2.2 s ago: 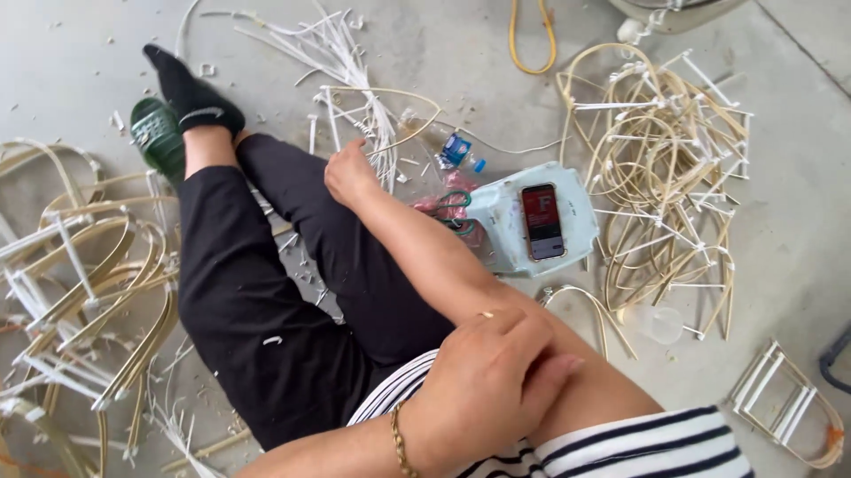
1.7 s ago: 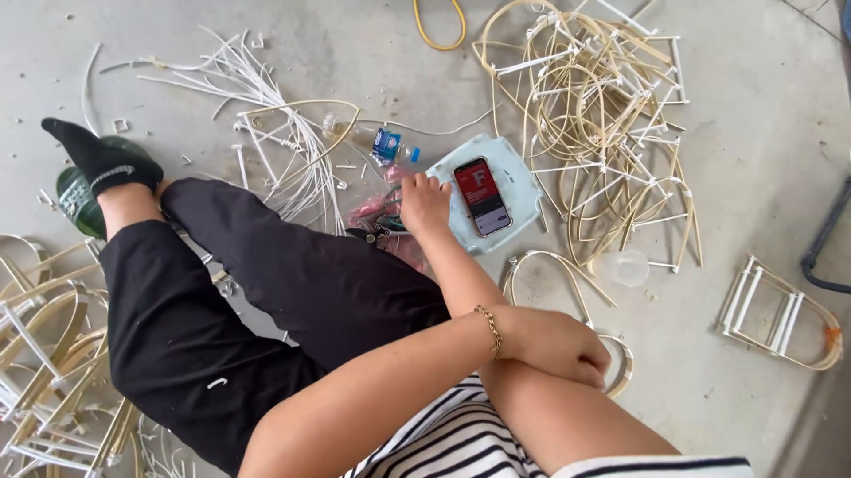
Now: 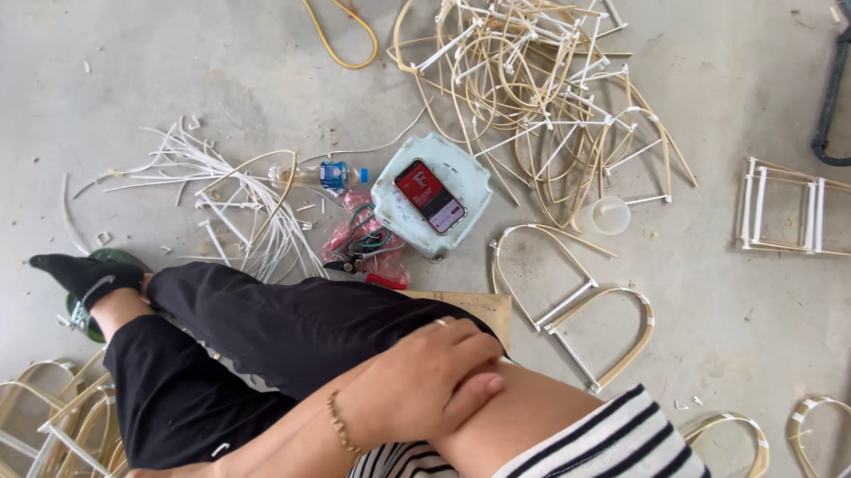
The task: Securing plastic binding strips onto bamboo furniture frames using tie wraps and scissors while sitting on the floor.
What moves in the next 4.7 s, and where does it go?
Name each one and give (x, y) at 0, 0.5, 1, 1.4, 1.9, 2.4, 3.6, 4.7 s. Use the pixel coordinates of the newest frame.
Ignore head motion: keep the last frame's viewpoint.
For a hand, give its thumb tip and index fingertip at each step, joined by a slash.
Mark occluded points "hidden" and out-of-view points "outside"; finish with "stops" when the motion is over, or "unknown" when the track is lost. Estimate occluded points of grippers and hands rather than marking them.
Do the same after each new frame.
U-shaped bamboo frame with white crossbar: (539, 270) (539, 270) (539, 270) (539, 270) (539, 270) (539, 270) (539, 270) (559, 256)
left hand: (487, 385)/(482, 362) (454, 406)/(448, 374) (416, 420)/(391, 416) (316, 400)/(313, 405) (298, 416)/(294, 418) (377, 320)/(363, 309) (383, 355)/(360, 334) (271, 397)/(270, 391)

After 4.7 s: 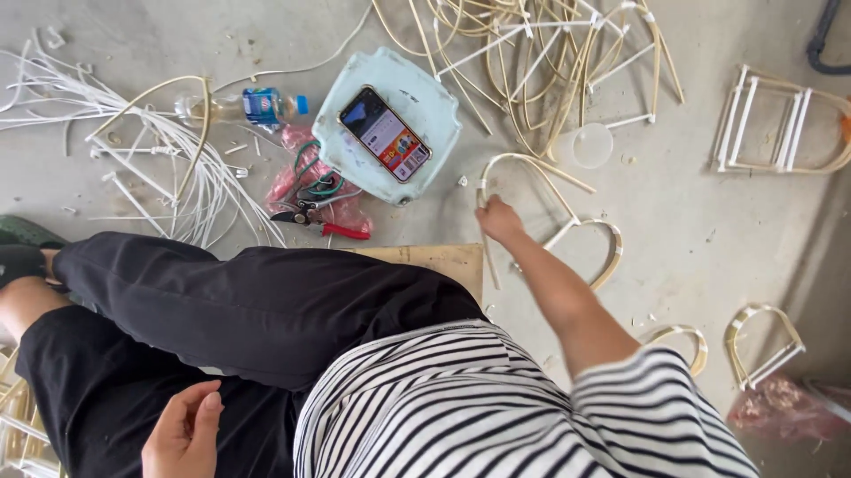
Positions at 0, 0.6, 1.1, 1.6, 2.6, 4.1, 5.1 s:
U-shaped bamboo frame with white crossbar: (528, 202) (259, 327) outside outside outside stops
bent bamboo strip: (205, 82) (205, 82) (205, 82) (205, 82) (63, 277) outside outside
white rod with binding: (136, 171) (136, 171) (136, 171) (136, 171) outside (106, 373) (266, 89)
left hand: (217, 397)/(216, 388) (242, 448)/(194, 437) outside (130, 451)/(98, 450) outside outside outside
right hand: (482, 214)/(491, 208) (341, 399)/(330, 357) (189, 389)/(145, 374) (251, 419)/(236, 404) (133, 298)/(147, 300) outside (282, 60)/(269, 58)

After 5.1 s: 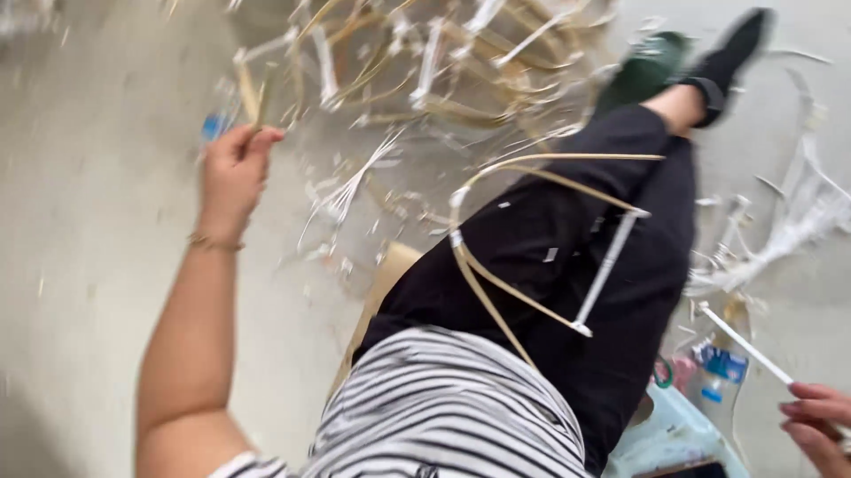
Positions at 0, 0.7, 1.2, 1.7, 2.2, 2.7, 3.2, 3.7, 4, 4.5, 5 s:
U-shaped bamboo frame with white crossbar: (539, 242) (539, 242) (511, 235) (519, 248) (513, 257) (543, 315) (526, 283) (496, 256) (498, 254) (493, 253) (502, 255)
bent bamboo strip: (259, 113) (448, 345) stops
white rod with binding: (765, 361) (724, 375) (683, 369) (596, 319) (575, 321) (564, 319) (554, 321) (563, 315) (566, 314) (563, 312) (551, 314)
left hand: (278, 134)/(288, 140) (287, 264)/(271, 258) (628, 194)/(646, 131) (637, 173)/(623, 167) (626, 255)/(646, 239) (594, 290)/(590, 285) (575, 296)/(571, 283) (591, 294)/(585, 274) (594, 294)/(583, 279) (592, 288)/(581, 275) (589, 273)/(582, 259)
right hand: (796, 403)/(799, 389) (801, 377)/(760, 369) (751, 348)/(714, 324) (627, 288)/(596, 276) (592, 295)/(567, 304) (590, 302)/(565, 295) (605, 301)/(607, 303) (662, 304)/(670, 299) (602, 301)/(615, 257) (592, 298)/(590, 283) (577, 285)/(560, 285)

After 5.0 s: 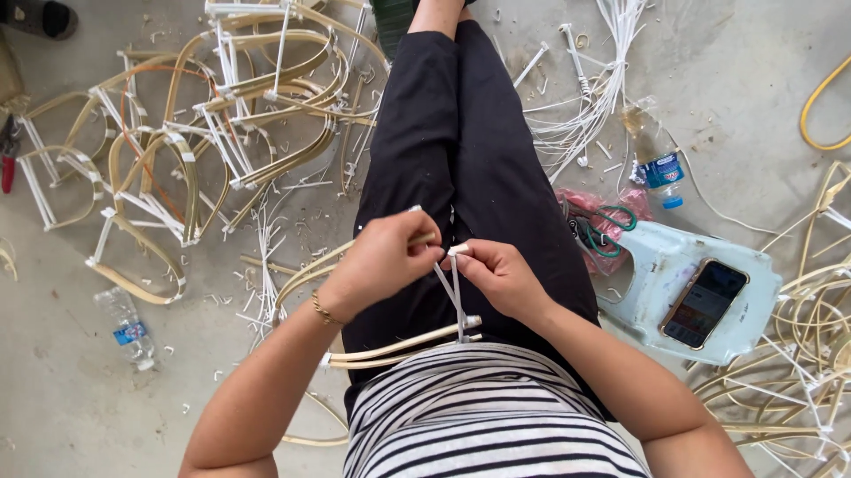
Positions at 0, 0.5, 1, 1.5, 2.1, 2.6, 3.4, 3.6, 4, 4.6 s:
U-shaped bamboo frame with white crossbar: (366, 295) (371, 290) (372, 289) (373, 285) (380, 284) (380, 284) (382, 288) (379, 289) (377, 278) (371, 288)
white rod with binding: (457, 295) (459, 295) (457, 296) (457, 295) (463, 292) (444, 246) (429, 234) (419, 231) (390, 251) (473, 289)
left hand: (442, 256)/(431, 245) (449, 249)/(461, 233) (454, 253)/(462, 238) (443, 252)/(462, 237) (446, 247)/(455, 224) (467, 259)/(461, 232) (451, 224)/(453, 218) (446, 213)/(446, 208) (450, 208)/(447, 197) (436, 226)/(443, 213)
right hand: (456, 257)/(447, 265) (457, 259)/(447, 261) (455, 259)/(449, 263) (478, 261)/(476, 259) (480, 242)/(476, 257) (483, 238)/(472, 251) (479, 225)/(463, 209) (482, 226)/(459, 201) (452, 205)/(453, 194) (488, 248)/(491, 244)

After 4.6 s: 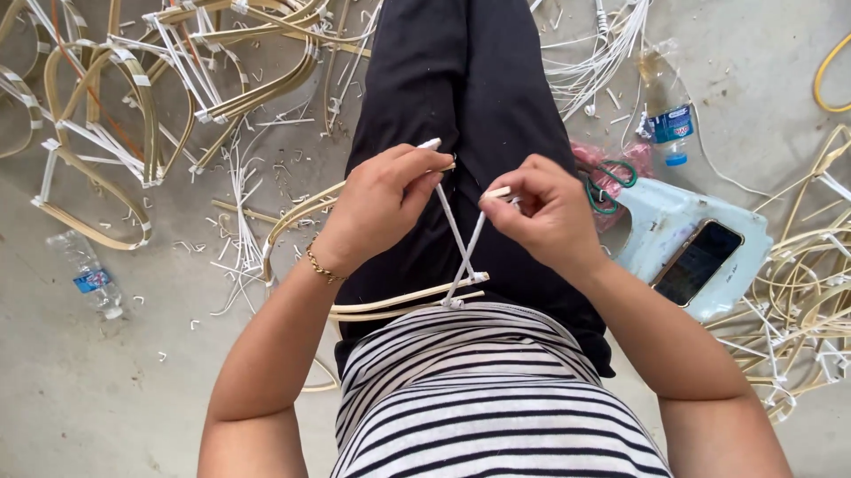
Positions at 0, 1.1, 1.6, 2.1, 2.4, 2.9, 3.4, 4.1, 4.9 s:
U-shaped bamboo frame with white crossbar: (362, 242) (365, 246) (368, 243) (368, 243) (365, 244) (367, 247) (379, 246) (368, 245) (368, 244)
white rod with binding: (472, 247) (445, 255) (442, 250) (443, 249) (440, 250) (447, 254) (455, 249) (439, 244) (445, 251)
left hand: (435, 175)/(444, 161) (452, 212)/(457, 201) (443, 203)/(447, 195) (440, 204)/(444, 193) (439, 201)/(437, 198) (447, 208)/(458, 201) (446, 216)/(460, 200) (430, 197)/(433, 190) (429, 190)/(431, 188)
right hand: (491, 203)/(494, 198) (448, 220)/(452, 208) (444, 217)/(441, 210) (450, 215)/(447, 205) (447, 216)/(444, 205) (472, 215)/(482, 213) (455, 182)/(461, 178) (448, 211)/(466, 203) (421, 212)/(435, 196)

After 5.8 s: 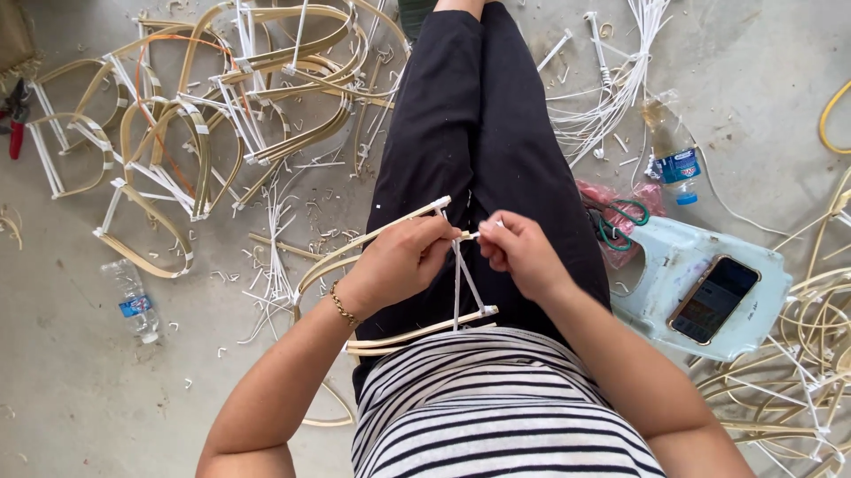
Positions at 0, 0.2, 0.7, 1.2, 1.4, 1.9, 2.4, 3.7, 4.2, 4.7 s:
U-shaped bamboo frame with white crossbar: (386, 281) (388, 284) (388, 285) (385, 281) (384, 282) (383, 287) (386, 290) (371, 299) (374, 307) (370, 307)
white rod with binding: (457, 285) (463, 283) (459, 287) (459, 283) (457, 285) (455, 289) (458, 290) (440, 304) (450, 323) (448, 317)
left hand: (450, 243)/(451, 239) (458, 250)/(463, 245) (455, 237)/(459, 222) (452, 236)/(461, 225) (450, 237)/(454, 228) (455, 242)/(459, 234) (461, 245)/(466, 236) (445, 266)/(434, 264) (458, 300)/(452, 294) (454, 295)/(451, 289)
right hand: (487, 222)/(491, 238) (471, 205)/(479, 217) (460, 236)/(469, 230) (487, 256)/(478, 226) (487, 259)/(473, 228) (485, 243)/(470, 228) (466, 231)/(466, 220) outside (474, 252)/(458, 265) (478, 274)/(470, 273)

